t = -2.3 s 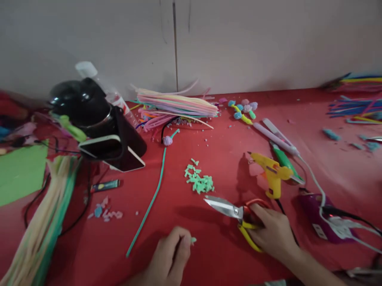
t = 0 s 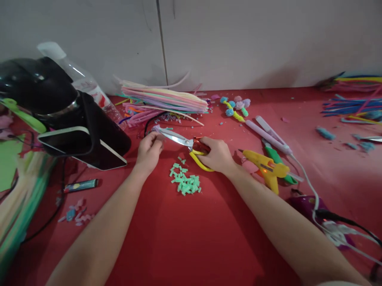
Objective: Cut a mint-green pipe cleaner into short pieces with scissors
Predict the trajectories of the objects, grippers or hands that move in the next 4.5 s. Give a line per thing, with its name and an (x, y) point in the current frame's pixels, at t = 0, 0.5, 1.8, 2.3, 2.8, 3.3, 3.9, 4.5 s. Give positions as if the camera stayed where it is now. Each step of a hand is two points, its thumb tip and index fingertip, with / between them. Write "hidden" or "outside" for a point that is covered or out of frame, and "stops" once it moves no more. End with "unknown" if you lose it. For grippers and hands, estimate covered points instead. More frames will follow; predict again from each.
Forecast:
scissors with yellow and red handles: (190, 145) (197, 146) stops
right hand: (195, 154)/(202, 153) (196, 155)/(212, 154) stops

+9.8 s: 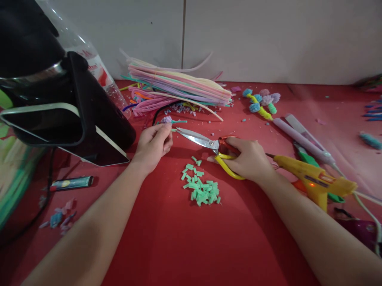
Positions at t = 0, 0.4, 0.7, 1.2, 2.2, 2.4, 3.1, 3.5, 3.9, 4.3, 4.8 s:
left hand: (171, 126)/(167, 140) (172, 125)/(170, 141) (173, 125)/(171, 140) (174, 125)/(170, 140) (175, 126)/(171, 139) (174, 126)/(171, 138) (175, 128)/(171, 137) (176, 127)/(172, 134) (179, 128)/(174, 134) (176, 127)/(173, 134) (176, 128)/(173, 134)

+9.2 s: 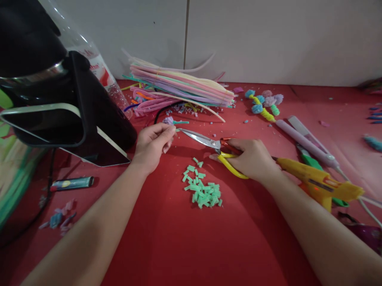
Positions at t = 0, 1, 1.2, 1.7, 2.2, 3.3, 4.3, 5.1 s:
scissors with yellow and red handles: (217, 145) (218, 146) (218, 146) (217, 146) (217, 146) (218, 145) (247, 174) (243, 171)
short mint-green pipe cleaner piece: (178, 130) (177, 131) (177, 132) (177, 131) (177, 130) (178, 131) hidden (176, 150)
pile of mint-green pipe cleaner pieces: (203, 191) (203, 191) (203, 191) (203, 191) (203, 191) (203, 191) (203, 191) (229, 245)
left hand: (175, 129)/(174, 138) (175, 130)/(175, 138) (175, 130)/(174, 139) (175, 129)/(174, 139) (175, 129)/(173, 140) (176, 131)/(174, 140) (187, 158)/(190, 145) (233, 253)/(237, 220)
right hand: (210, 156)/(239, 156) (211, 156)/(238, 156) (211, 157)/(239, 156) (211, 155)/(238, 156) (211, 158)/(237, 157) (212, 155)/(237, 156) (243, 186)/(266, 195) (245, 185)/(264, 190)

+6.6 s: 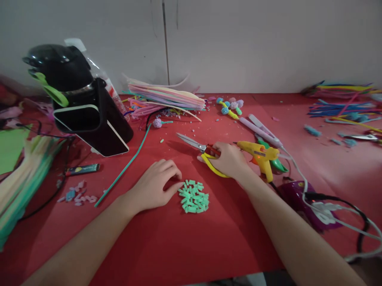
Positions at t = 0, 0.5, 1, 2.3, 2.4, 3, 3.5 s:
short mint-green pipe cleaner piece: (180, 191) (170, 151) (170, 141) (172, 142) stops
left hand: (181, 183)/(178, 182) (169, 151)/(167, 153) (170, 141)/(170, 141) (170, 141)/(169, 149) stops

